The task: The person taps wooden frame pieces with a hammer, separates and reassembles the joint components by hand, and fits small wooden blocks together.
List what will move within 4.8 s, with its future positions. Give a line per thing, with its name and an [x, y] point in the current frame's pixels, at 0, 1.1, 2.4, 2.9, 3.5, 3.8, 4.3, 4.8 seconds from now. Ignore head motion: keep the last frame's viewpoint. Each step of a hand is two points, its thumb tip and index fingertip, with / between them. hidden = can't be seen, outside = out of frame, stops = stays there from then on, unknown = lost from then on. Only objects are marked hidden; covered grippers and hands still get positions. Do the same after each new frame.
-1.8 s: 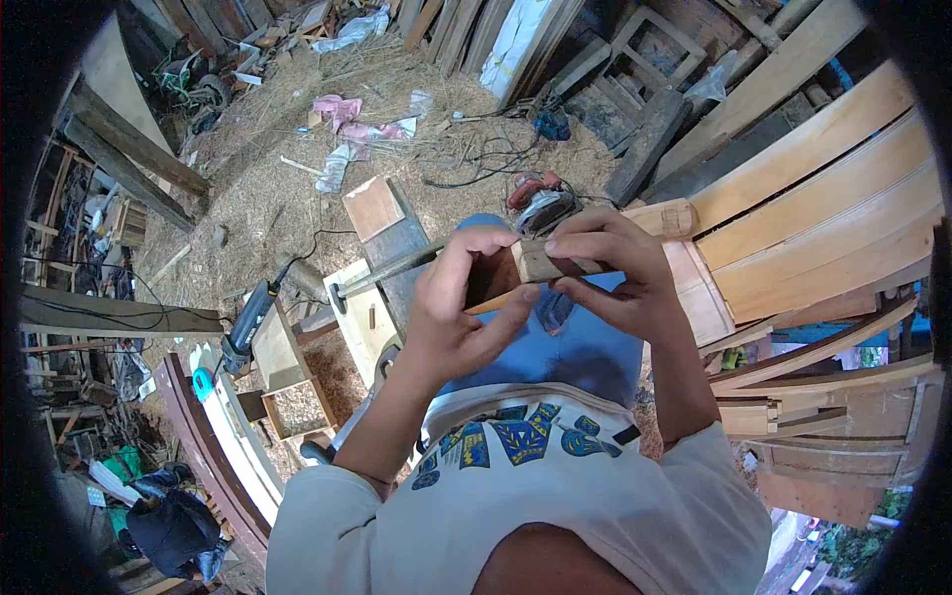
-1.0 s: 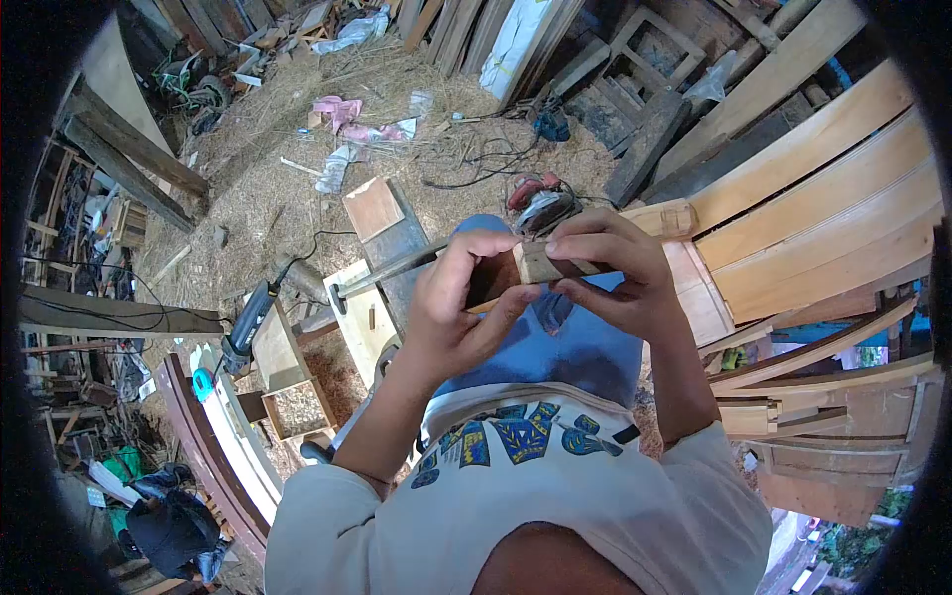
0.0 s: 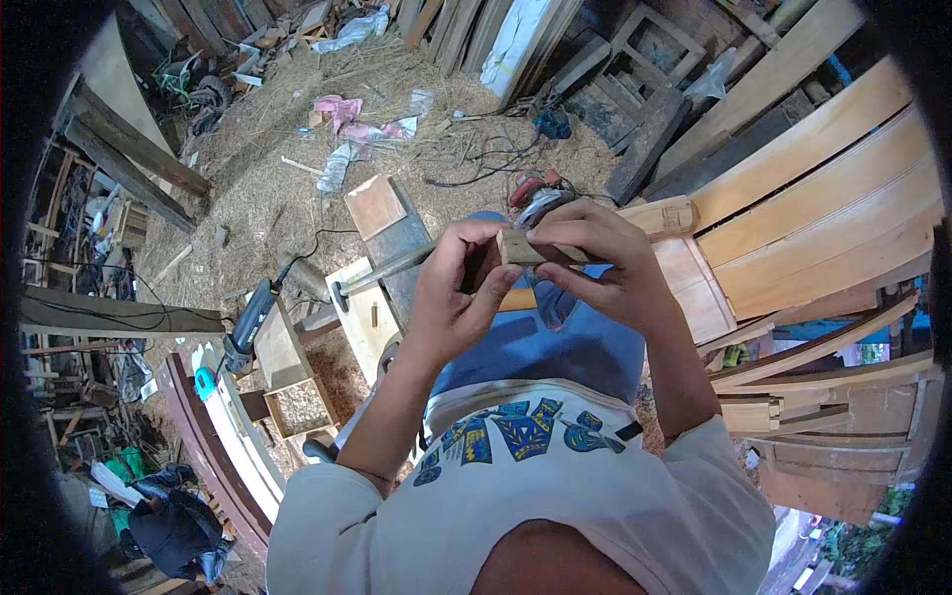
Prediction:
L-shaped orange-brown wooden frame piece: [513, 299] [465, 298] [477, 303] [477, 305] [471, 294] [452, 285] [465, 242] [520, 188]
pale flat wooden strip: [543, 248] [456, 189] [474, 179] [479, 180] [460, 178] [421, 176] [441, 153] [485, 122]
left hand: [517, 267]/[499, 233] [386, 212]/[401, 212] [401, 204]/[413, 210] [406, 202]/[417, 209] [392, 202]/[408, 208] [369, 206]/[386, 210] [403, 165]/[413, 172] [452, 129]/[456, 136]
right hand: [543, 275]/[536, 237] [603, 213]/[603, 183] [584, 230]/[545, 162] [592, 230]/[544, 162] [602, 216]/[558, 159] [603, 195]/[569, 166] [561, 178]/[545, 172] [579, 173]/[585, 167]

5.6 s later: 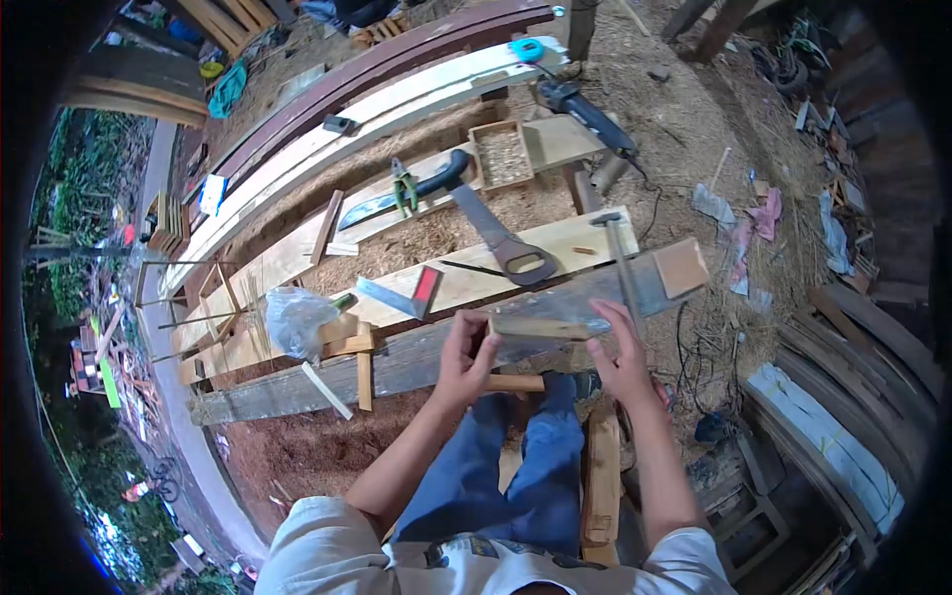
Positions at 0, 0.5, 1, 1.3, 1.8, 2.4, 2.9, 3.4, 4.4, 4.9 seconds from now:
L-shaped orange-brown wooden frame piece: [509, 382] [483, 335] [477, 317] stops
pale flat wooden strip: [540, 327] [502, 316] [461, 323] [484, 293] [559, 269] [567, 278] stops
left hand: [497, 335]/[491, 326] [482, 331]/[473, 310] [449, 343]/[443, 327] [459, 358]/[446, 337] [452, 357]/[440, 323] [436, 299]/[423, 281] [433, 296]/[410, 279] [435, 297]/[411, 276] [386, 321]/[390, 307] [467, 382]/[446, 358]
right hand: [588, 342]/[597, 301] [502, 334]/[490, 299] [469, 330]/[456, 308] [485, 304]/[483, 283] [555, 277]/[566, 264] [525, 208]/[526, 200] [499, 146]/[501, 146] [499, 149]/[499, 144] [551, 213]/[554, 207] [593, 277]/[589, 274]

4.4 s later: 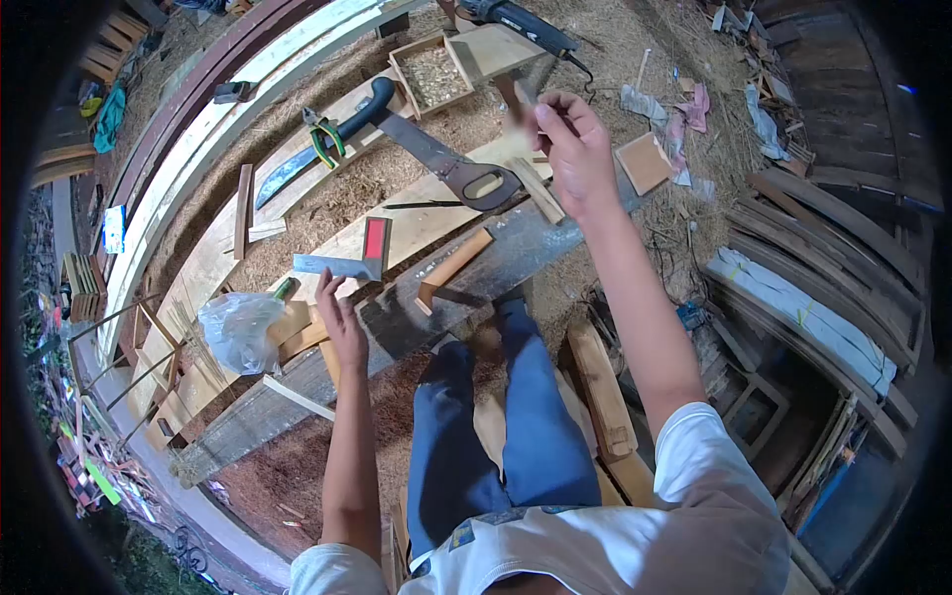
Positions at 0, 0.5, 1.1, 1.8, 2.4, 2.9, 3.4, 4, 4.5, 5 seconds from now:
L-shaped orange-brown wooden frame piece: [448, 268] [448, 268] [448, 268] [448, 268] [445, 265] [449, 263] [452, 263] [458, 262] [483, 244] [493, 241]
pale flat wooden strip: [537, 190] [537, 190] [532, 181] [451, 278] [437, 290] [439, 292] [443, 287] [479, 269] [514, 246] [506, 252]
left hand: [345, 295]/[344, 278] [477, 336]/[446, 315] [428, 321]/[398, 308] [440, 332]/[399, 301] [430, 318]/[400, 298] [433, 320]/[408, 300] [429, 318]/[412, 300] [447, 307]/[431, 288] [482, 282]/[464, 266] [480, 283]/[465, 265]
right hand: [539, 111]/[541, 104] [571, 183]/[565, 181] [533, 197]/[546, 182] [485, 270]/[462, 249] [470, 278]/[444, 259] [471, 282]/[445, 263] [470, 269]/[452, 244] [596, 198]/[608, 180] [604, 195]/[610, 181] [536, 228]/[533, 222]

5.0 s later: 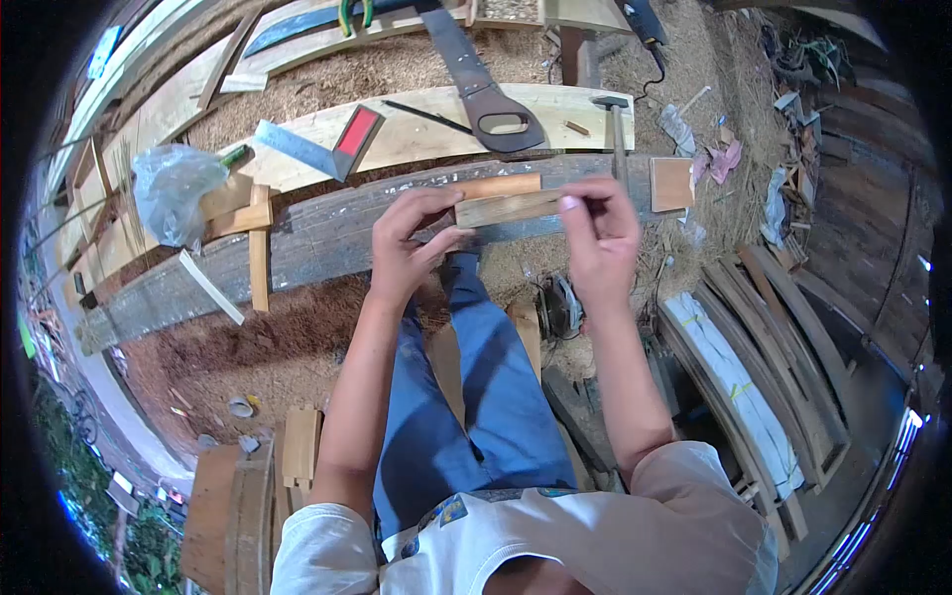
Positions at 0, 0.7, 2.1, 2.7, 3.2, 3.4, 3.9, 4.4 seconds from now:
L-shaped orange-brown wooden frame piece: [488, 187] [508, 182] [479, 187] [446, 222] [447, 214] [470, 189] [443, 210] [437, 193]
pale flat wooden strip: [515, 207] [461, 210] [484, 197] [503, 176] [501, 163] [505, 167] [490, 158] [486, 157]
left hand: [464, 229]/[455, 200] [456, 229]/[447, 197] [430, 226]/[423, 191] [446, 195]/[441, 159] [449, 184]/[442, 151] [456, 188]/[452, 150] [441, 175]/[435, 142] [438, 178]/[432, 144]
right hand: [568, 195]/[568, 186] [469, 211]/[472, 205] [520, 94]/[523, 90] [506, 5]/[503, 2] outside [497, 15]/[494, 0] [507, 6]/[512, 1] outside

